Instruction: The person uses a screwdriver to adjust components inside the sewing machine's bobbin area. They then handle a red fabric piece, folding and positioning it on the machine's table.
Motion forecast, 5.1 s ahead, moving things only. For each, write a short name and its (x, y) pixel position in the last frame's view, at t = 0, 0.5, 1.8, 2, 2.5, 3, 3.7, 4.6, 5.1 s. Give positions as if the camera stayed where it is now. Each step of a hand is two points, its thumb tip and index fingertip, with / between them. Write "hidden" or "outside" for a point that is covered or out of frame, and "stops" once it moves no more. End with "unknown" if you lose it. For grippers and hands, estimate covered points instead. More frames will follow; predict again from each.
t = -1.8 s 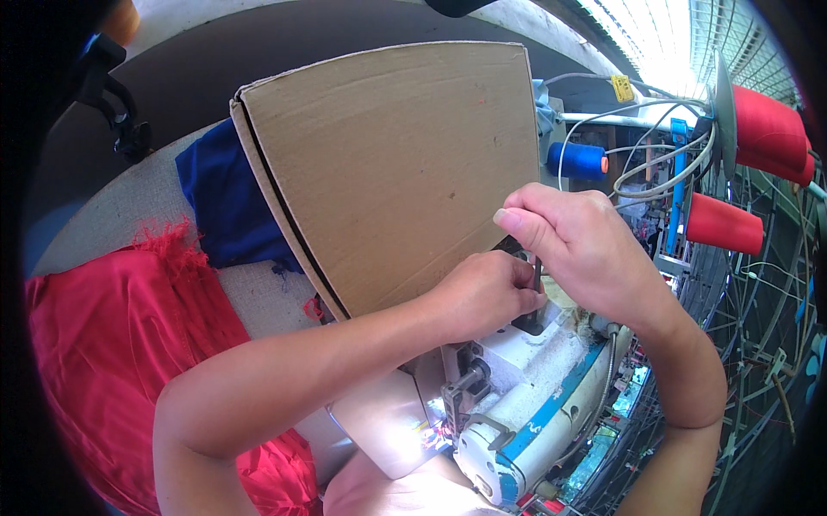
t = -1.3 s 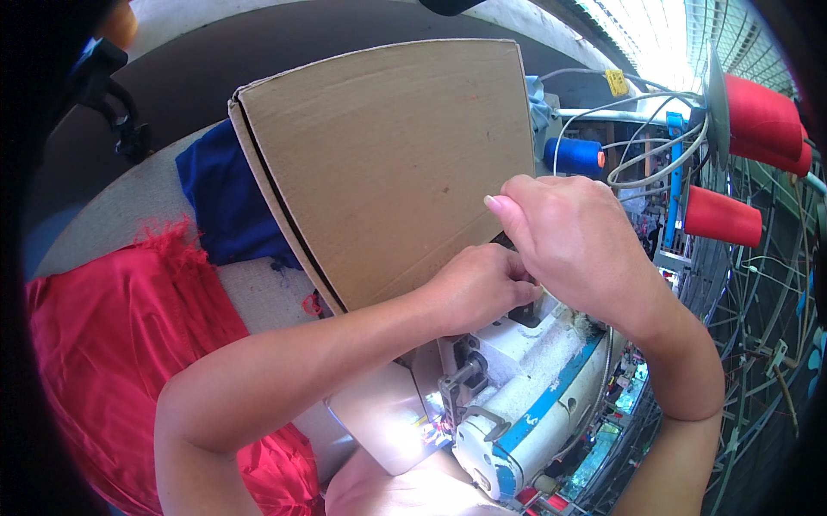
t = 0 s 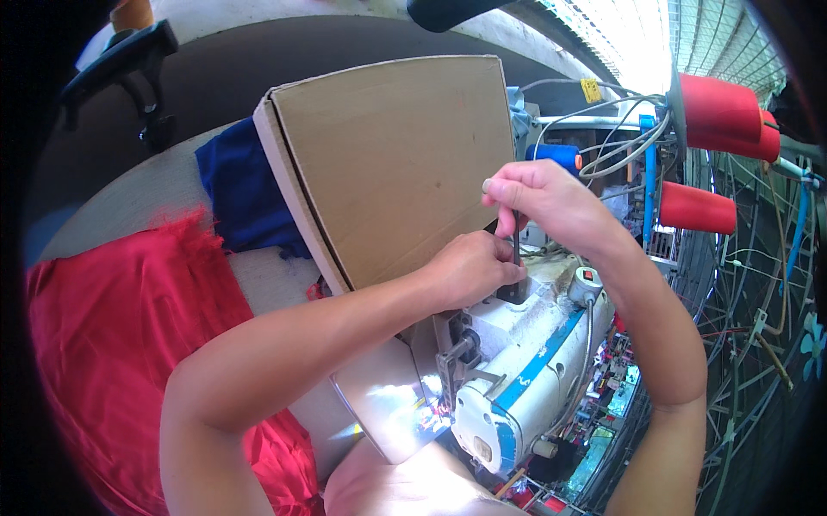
large black hex key: (516, 240) (515, 246) (572, 259) (576, 288) (580, 295) (575, 290) (576, 292) (561, 312) (541, 299)
left hand: (521, 275)/(510, 279) (525, 273)/(506, 277) (526, 251)/(534, 240) (528, 273)/(532, 268) (522, 285)/(525, 283) (520, 285)/(523, 278) (515, 286)/(520, 284) (519, 297)/(520, 295) (504, 292)/(523, 290)
right hand: (488, 186)/(489, 211) (479, 183)/(496, 211) (598, 278)/(591, 252) (612, 313)/(604, 289) (616, 311)/(607, 293) (616, 307)/(605, 289) (618, 307)/(605, 288) (576, 358)/(584, 328) (577, 398)/(530, 359)

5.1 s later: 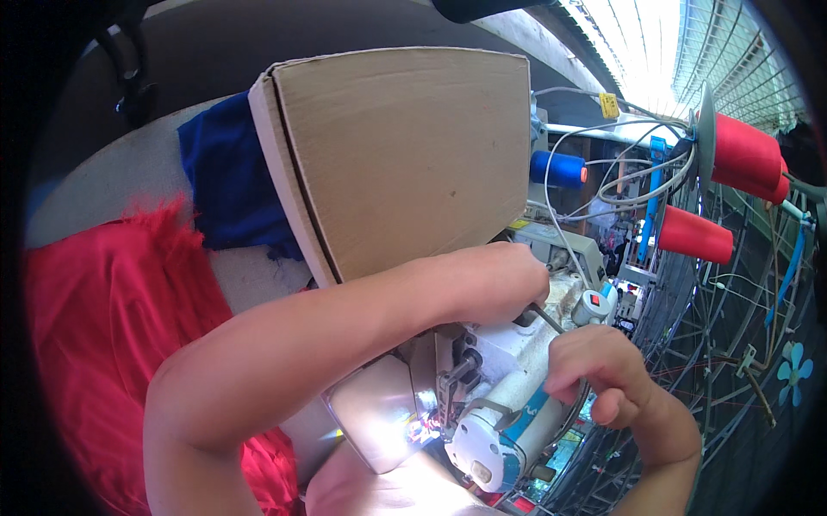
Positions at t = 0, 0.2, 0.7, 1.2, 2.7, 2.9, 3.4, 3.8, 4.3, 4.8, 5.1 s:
large black hex key: (550, 321) (540, 323) (545, 346) (549, 367) (590, 320) (588, 318) (577, 312) (574, 316) (560, 307) (571, 319) (553, 314)
left hand: (506, 306)/(525, 304) (510, 303)/(527, 306) (517, 311)/(522, 306) (507, 302)/(519, 300) (527, 307)/(529, 304) (527, 308)/(527, 304) (518, 304)/(524, 300) (521, 297)/(527, 295) (518, 293)/(522, 291) (510, 294)/(521, 292) (518, 300)/(519, 294)
right hand: (592, 433)/(543, 388) (524, 441)/(502, 387) (480, 492)/(455, 335) (528, 434)/(535, 351) (627, 334)/(620, 325) (625, 332)/(619, 323) (603, 322)/(607, 318) (598, 328)/(605, 330) (589, 339)/(596, 344) (662, 342)/(586, 338) (611, 330)/(573, 346)

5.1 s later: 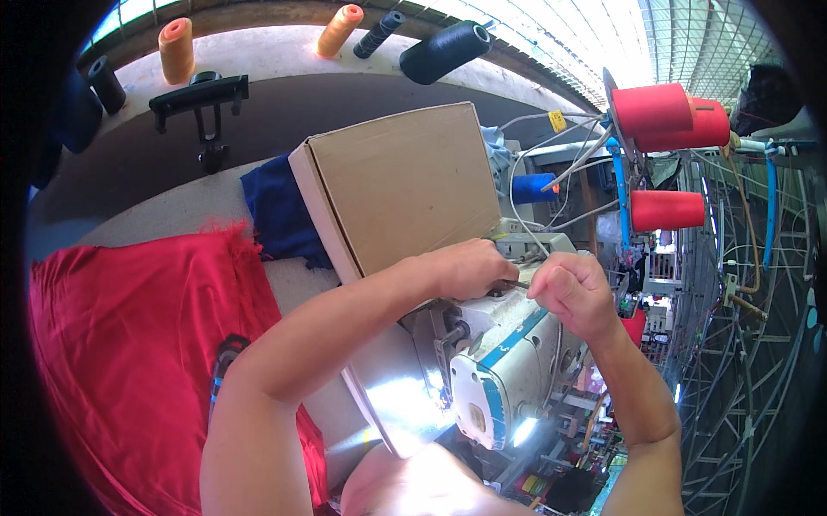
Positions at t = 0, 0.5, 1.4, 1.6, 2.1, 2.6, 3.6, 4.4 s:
large black hex key: (522, 285) (510, 255) (473, 171) (275, 254) (286, 470) (330, 467) (321, 447) (317, 433)
left hand: (501, 288)/(503, 285) (484, 288)/(495, 287) (416, 185)/(440, 164) (223, 299)/(250, 238) (234, 483)/(249, 484) (298, 469)/(315, 474) (290, 451)/(306, 455) (287, 444)/(302, 447)
right hand: (550, 271)/(531, 296) (516, 281)/(506, 300) outside/(563, 502) (541, 503)/(524, 492) (512, 467)/(493, 460) (475, 422)/(475, 416) (451, 444)/(449, 437) (458, 443)/(456, 435)

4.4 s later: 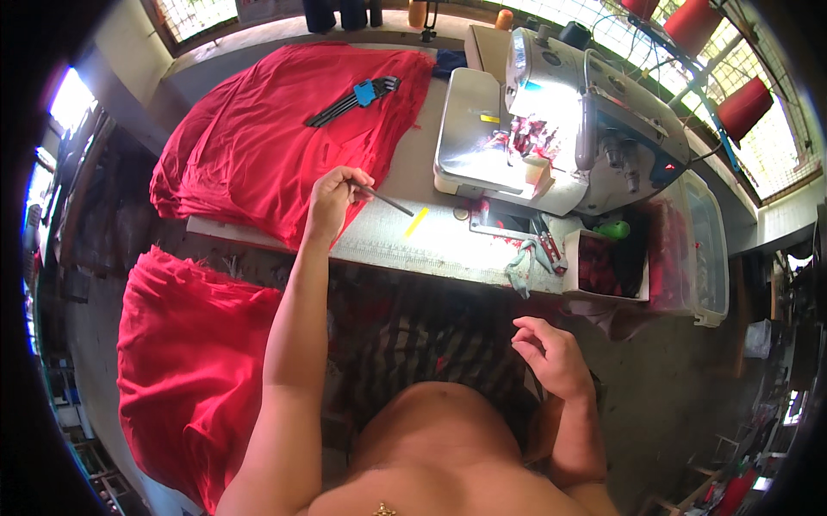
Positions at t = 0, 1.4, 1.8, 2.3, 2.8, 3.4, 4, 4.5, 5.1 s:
large black hex key: (381, 197) (354, 208) (359, 209) (414, 251) (467, 296) (513, 318) (589, 162) (598, 203) (616, 259)
hex key set in blue holder: (360, 95) (360, 95) (360, 95) (360, 95) (360, 95) (366, 97) (431, 177) (500, 247) (535, 286)
left hand: (351, 184)/(361, 182) (334, 186)/(342, 189) (339, 186)/(345, 189) (374, 225)/(390, 223) (441, 278)/(460, 263) (374, 111)/(357, 94) (445, 199)/(429, 162) (509, 281)/(496, 231) (538, 315)/(531, 267)
right hand: (516, 344)/(519, 323) (551, 356)/(554, 340) (526, 373)/(529, 357) (506, 344)/(510, 323) (474, 313)/(475, 301) (509, 324)/(510, 320) (567, 172)/(578, 157) (586, 211)/(592, 197) (642, 258)/(637, 244)

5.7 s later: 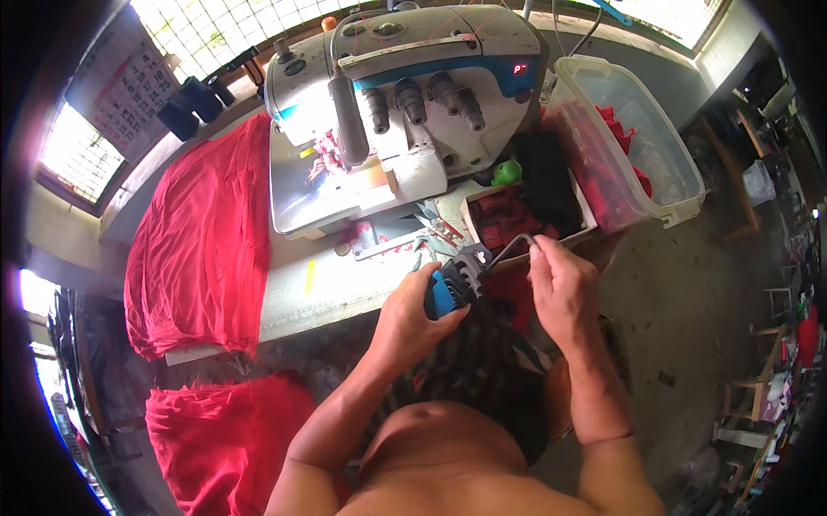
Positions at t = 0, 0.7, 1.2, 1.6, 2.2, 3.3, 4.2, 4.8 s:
large black hex key: (507, 249) (499, 266) hidden hidden hidden hidden hidden hidden
hex key set in blue holder: (448, 289) (477, 289) (491, 292) (539, 315) (588, 253) hidden hidden hidden
left hand: (462, 311)/(440, 268) (483, 320)/(464, 267) (494, 328)/(480, 277) (523, 342)/(530, 284) (509, 363)/(519, 336) (314, 372)/(305, 349) (415, 483)/(416, 476) (396, 476)/(395, 471)
right hand: (531, 251)/(533, 247) (499, 283)/(509, 248) (508, 297)/(516, 251) (574, 298)/(556, 294) (611, 234)/(608, 235) (523, 381)/(530, 380) (522, 420)/(526, 421) (507, 448)/(509, 450)

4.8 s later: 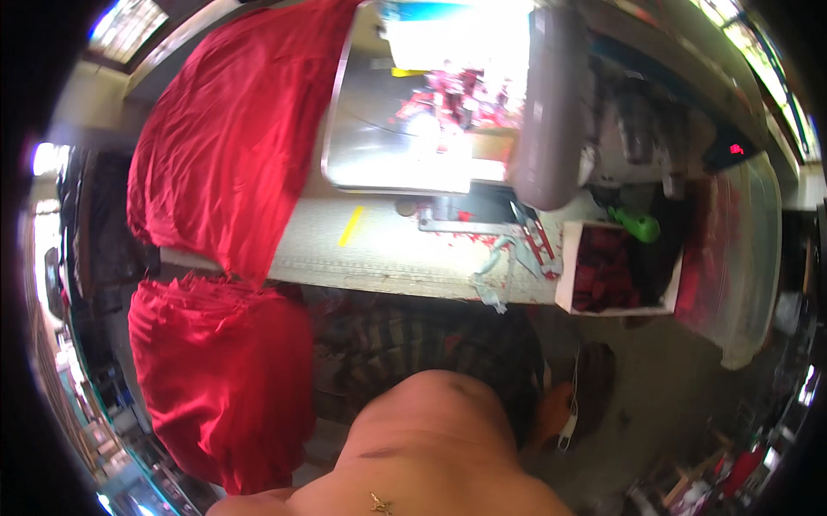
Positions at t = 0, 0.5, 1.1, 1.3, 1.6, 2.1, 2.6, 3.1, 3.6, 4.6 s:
black cable: hidden hidden (507, 509) (488, 506) (493, 511) (528, 493) (500, 482) (474, 453) (476, 456) hidden
left hand: (367, 424)/(367, 416) (351, 396)/(351, 390) (489, 418)/(504, 408) (494, 424)/(499, 417) (508, 420)/(504, 413) (480, 377)/(484, 374) (484, 381)/(495, 375) (478, 374)/(488, 370) (442, 356)/(459, 350) (466, 379)/(486, 365)
right hand: (474, 429)/(474, 431) (480, 505)/(478, 508) (477, 476)/(481, 479) (468, 463)/(476, 472) (479, 464)/(483, 472) (515, 444)/(519, 446) (502, 489)/(505, 482) (470, 451)/(477, 448) (491, 444)/(498, 444) (515, 433)/(520, 421)

